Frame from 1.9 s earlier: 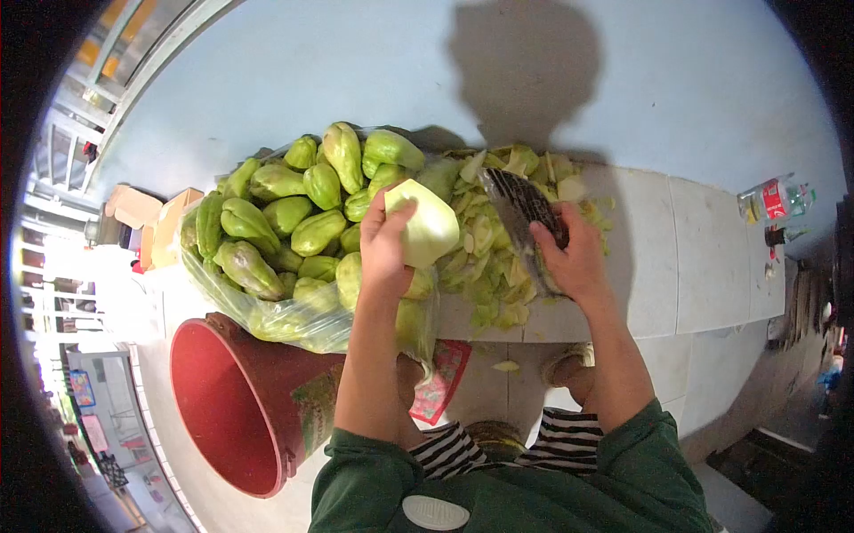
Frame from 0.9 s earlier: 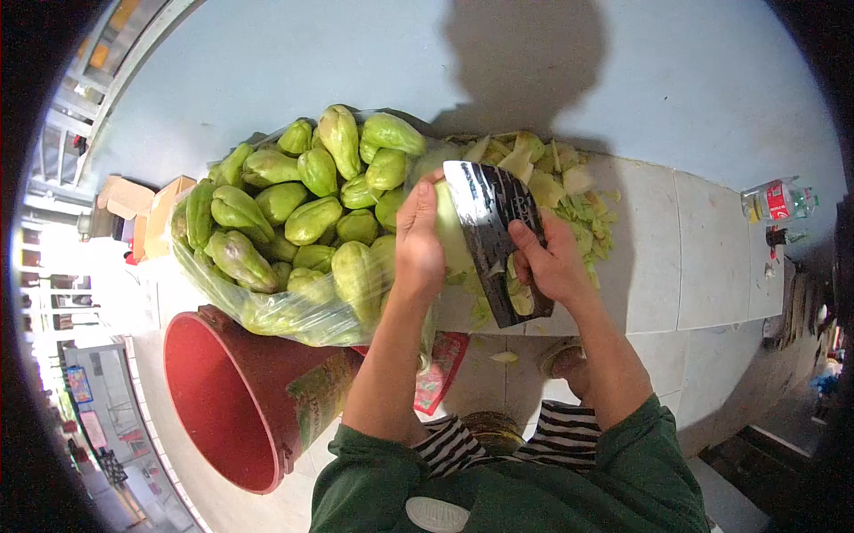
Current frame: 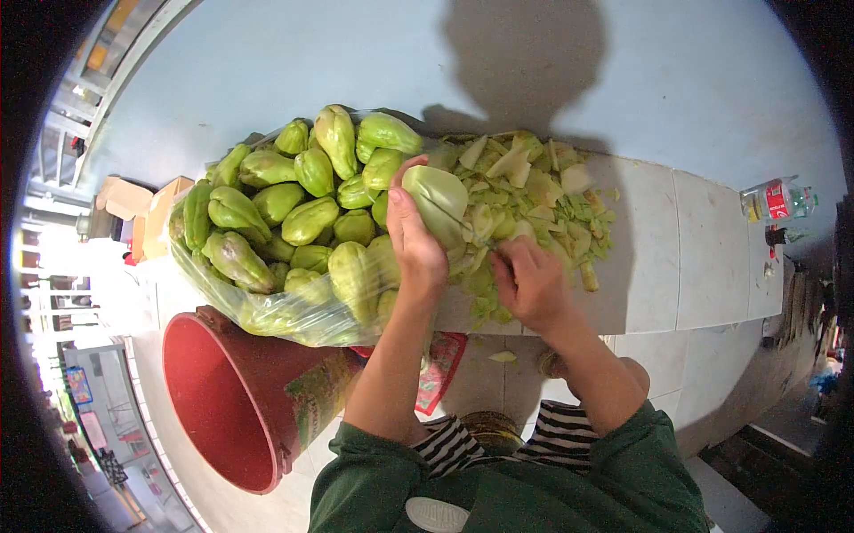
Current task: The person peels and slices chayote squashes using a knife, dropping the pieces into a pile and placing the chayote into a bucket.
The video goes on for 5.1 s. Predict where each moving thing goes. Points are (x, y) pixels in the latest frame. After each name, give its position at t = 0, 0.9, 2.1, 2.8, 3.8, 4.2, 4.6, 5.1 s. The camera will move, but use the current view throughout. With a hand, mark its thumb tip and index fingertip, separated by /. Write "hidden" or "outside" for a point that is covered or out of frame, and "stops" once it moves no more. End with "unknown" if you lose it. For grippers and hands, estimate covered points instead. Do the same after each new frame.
striped cleaver knife: (467, 229) (507, 203) (539, 201) (470, 248) (564, 181) (593, 203) (609, 255) (614, 279)
pale peeled chayote: (436, 207) (445, 209) (428, 211) (445, 208) (367, 228) (219, 394) hidden hidden
left hand: (389, 186)/(426, 162) (394, 187)/(429, 163) (377, 184)/(425, 167) (461, 218)/(443, 182) (350, 211)/(362, 191) (218, 390)/(213, 377) (253, 400)/(261, 394) (380, 192)/(367, 165)
right hand: (493, 263)/(502, 253) (513, 236)/(523, 233) (545, 204)/(555, 207) (504, 270)/(502, 256) (571, 211)/(583, 194) (597, 227)/(609, 210) (617, 273)/(625, 255) (620, 317)/(624, 295)

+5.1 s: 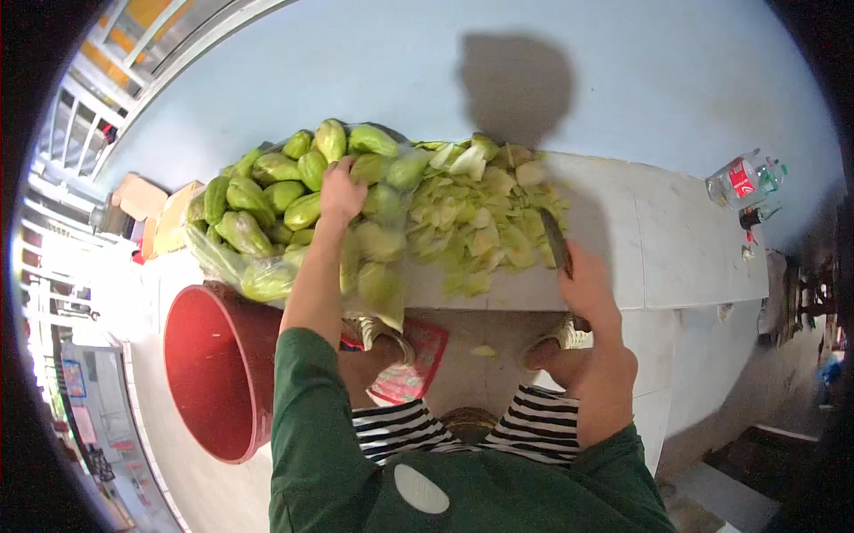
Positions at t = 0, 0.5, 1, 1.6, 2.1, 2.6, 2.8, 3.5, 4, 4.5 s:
striped cleaver knife: (554, 237) (509, 215) (485, 210) (432, 203) (422, 227) (473, 181) (480, 169) (408, 222) (416, 224) (437, 211)
green chayote: (370, 168) (371, 163) (337, 179) (394, 206) (418, 198) (405, 200) (396, 208) (410, 192) (417, 198) (403, 193)
left hand: (362, 179)/(353, 160) (383, 170)/(360, 153) (317, 181)/(322, 189) (407, 220)/(396, 201) (433, 214)/(417, 195) (421, 213)/(413, 195) (389, 186)/(396, 185) (409, 202)/(408, 187) (424, 210)/(414, 191) (418, 220)/(409, 190)
right hand: (564, 270)/(566, 251) (531, 251)/(528, 229) (507, 249)/(503, 225) (460, 234)/(470, 219) (450, 264)/(443, 241) (496, 214)/(501, 202) (503, 202)/(508, 189) (435, 241)/(429, 224) (441, 243)/(440, 233) (459, 228)/(457, 219)

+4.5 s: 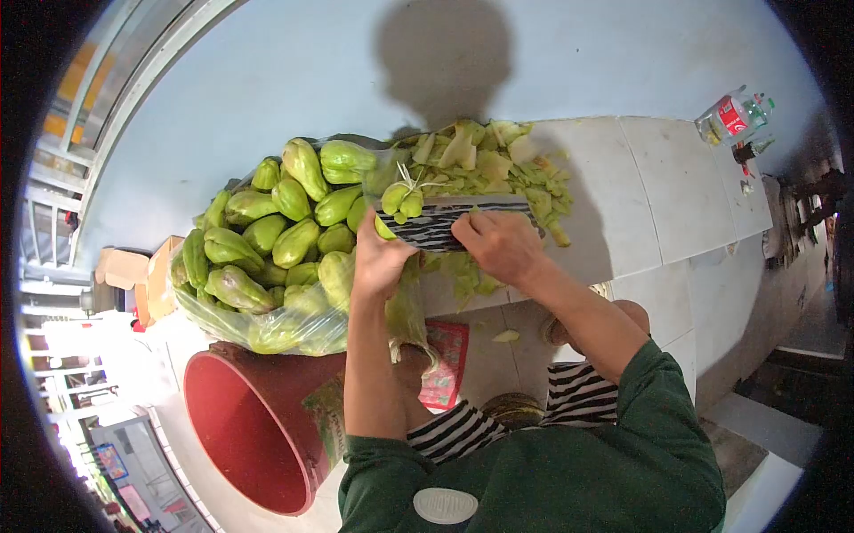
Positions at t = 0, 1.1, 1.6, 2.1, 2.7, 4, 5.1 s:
striped cleaver knife: (443, 223) (429, 244) (461, 175) (442, 211) (465, 166) (433, 222) (435, 218)
green chayote: (399, 209) (408, 204) (400, 203) (390, 200) (384, 197) (398, 211) (398, 222)
left hand: (425, 239)/(405, 205) (399, 214)/(408, 197) (427, 225)/(407, 194) (419, 215)/(388, 189) (322, 202)/(353, 174) (369, 204)/(402, 190) (370, 203)/(402, 192)
right hand: (471, 236)/(467, 227) (464, 255)/(459, 244) (491, 207)/(495, 186) (479, 232)/(479, 212) (497, 197)/(501, 180) (465, 232)/(461, 220) (467, 247)/(462, 225)

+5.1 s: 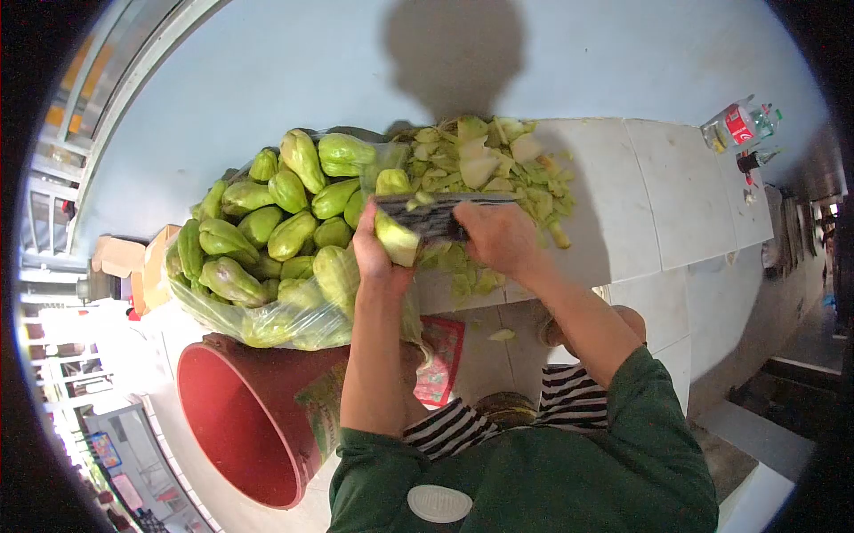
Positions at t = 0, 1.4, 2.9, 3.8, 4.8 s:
striped cleaver knife: (434, 216) (438, 205) (420, 249) (422, 235) (469, 172)
right hand: (466, 247)/(461, 225) (462, 231)/(465, 223) (453, 254)/(457, 247) (459, 250)/(456, 232) (494, 198)/(495, 187)

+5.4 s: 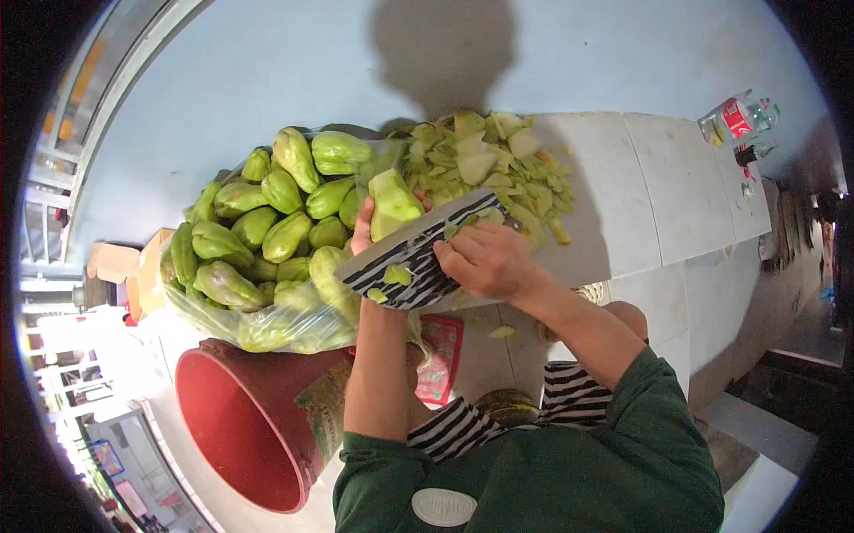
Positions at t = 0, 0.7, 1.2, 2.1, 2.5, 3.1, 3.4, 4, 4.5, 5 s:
striped cleaver knife: (416, 256) (426, 226) (435, 199) (436, 211) (437, 211) (417, 233) (412, 258) (426, 234) (429, 217) (438, 196)
green chayote: (394, 213) (385, 217) (397, 225) (400, 224) (390, 225) (364, 216) (383, 215) (383, 206) (387, 220) (395, 225)
left hand: (363, 200)/(402, 186) (359, 202)/(388, 185) (364, 206)/(393, 195) (368, 200)/(398, 185) (360, 202)/(388, 180) (330, 206)/(366, 181) (351, 202)/(389, 198) (349, 199)/(380, 184) (353, 202)/(384, 184) (362, 207)/(396, 190)
right hand: (449, 265)/(443, 253) (467, 248)/(463, 226) (470, 223)/(471, 208) (473, 234)/(473, 207) (468, 225)/(469, 217) (457, 246)/(455, 228) (448, 267)/(440, 255) (462, 246)/(465, 235) (471, 244)/(467, 214) (470, 221)/(473, 204)

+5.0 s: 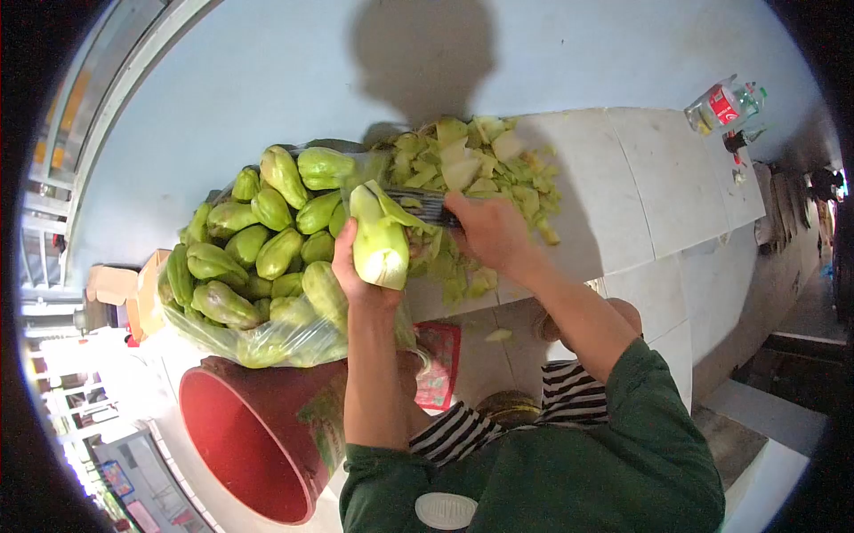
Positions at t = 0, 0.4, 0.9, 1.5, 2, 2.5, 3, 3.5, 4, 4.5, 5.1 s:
striped cleaver knife: (420, 207) (452, 166) (396, 272) (394, 271) (403, 248) (404, 244) (411, 234) (414, 217) (450, 186) (400, 269) (400, 265)
green chayote: (379, 239) (362, 232) (374, 235) (375, 236) (368, 232) (367, 230) (369, 233) (381, 239) (367, 233) (364, 234) (360, 232)
left hand: (345, 223)/(378, 204) (325, 220)/(362, 198) (342, 220)/(382, 218) (343, 226)/(384, 222) (333, 227)/(368, 214) (341, 220)/(368, 211) (340, 219)/(365, 196) (351, 220)/(384, 191) (327, 218)/(369, 188) (329, 222)/(372, 212) (326, 223)/(364, 218)
right hand: (454, 229)/(455, 213) (469, 193)/(478, 180) (434, 281)/(425, 270) (430, 282)/(420, 270) (440, 257)/(436, 242) (442, 273)/(435, 249) (454, 253)/(446, 228) (453, 238)/(457, 217) (458, 199)/(466, 177) (439, 275)/(426, 258) (436, 270)/(432, 259)

